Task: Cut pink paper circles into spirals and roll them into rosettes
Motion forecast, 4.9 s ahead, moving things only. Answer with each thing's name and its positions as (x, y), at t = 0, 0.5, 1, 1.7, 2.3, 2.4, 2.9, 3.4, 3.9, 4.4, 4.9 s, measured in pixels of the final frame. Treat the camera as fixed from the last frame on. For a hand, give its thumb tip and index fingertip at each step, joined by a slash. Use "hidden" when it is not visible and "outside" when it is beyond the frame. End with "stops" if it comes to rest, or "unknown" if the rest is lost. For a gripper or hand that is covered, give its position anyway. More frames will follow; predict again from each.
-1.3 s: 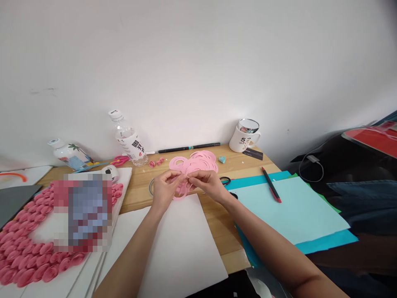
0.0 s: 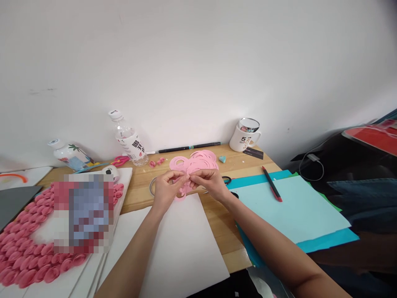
right hand: (193, 178)/(189, 179) (193, 178)/(191, 170) (193, 179)/(190, 170) (194, 177)/(191, 171) (195, 176)/(194, 170) (195, 176)/(194, 169) (194, 178)/(194, 170) (192, 182)/(194, 175) (193, 179)/(191, 169) stops

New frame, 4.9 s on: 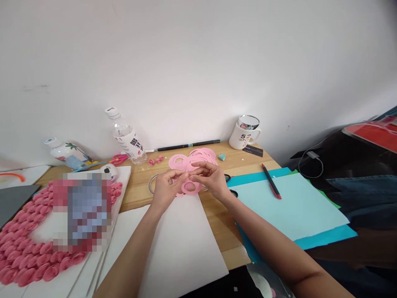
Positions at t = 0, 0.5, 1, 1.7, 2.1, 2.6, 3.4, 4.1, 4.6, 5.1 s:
left hand: (189, 175)/(189, 178) (193, 180)/(192, 187) (196, 186)/(194, 196) (190, 175)/(188, 181) (192, 179)/(194, 175) (189, 174)/(189, 183) (187, 175)/(190, 182) (185, 174)/(184, 185) stops
right hand: (191, 178)/(192, 166) (191, 188)/(189, 168) (190, 199)/(185, 174) (190, 181)/(188, 177) (193, 175)/(189, 173) (195, 172)/(195, 165) (195, 173)/(198, 172) (196, 171)/(195, 167) (197, 170)/(198, 170) (196, 170)/(196, 166)

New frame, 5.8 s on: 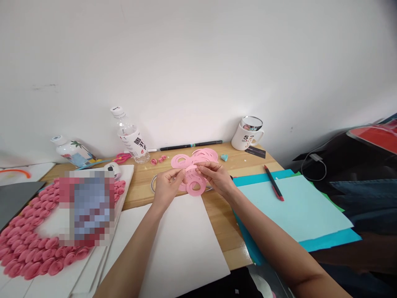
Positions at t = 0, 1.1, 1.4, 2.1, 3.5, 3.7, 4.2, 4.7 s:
pink paper spiral: (195, 182) (195, 181) (195, 182) (193, 180) (190, 180) (189, 179) stops

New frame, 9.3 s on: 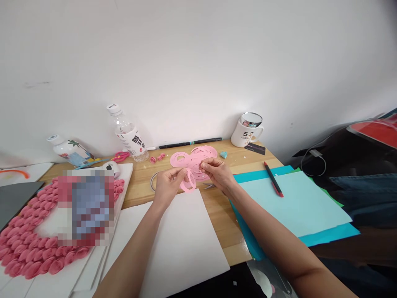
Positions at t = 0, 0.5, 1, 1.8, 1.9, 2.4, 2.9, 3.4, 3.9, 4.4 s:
left hand: (187, 170)/(188, 181) (187, 171)/(188, 179) (185, 169)/(189, 173) (186, 169)/(190, 172) (186, 169)/(189, 172) (189, 171)/(192, 176) (188, 171)/(191, 175) (188, 171)/(191, 172) stops

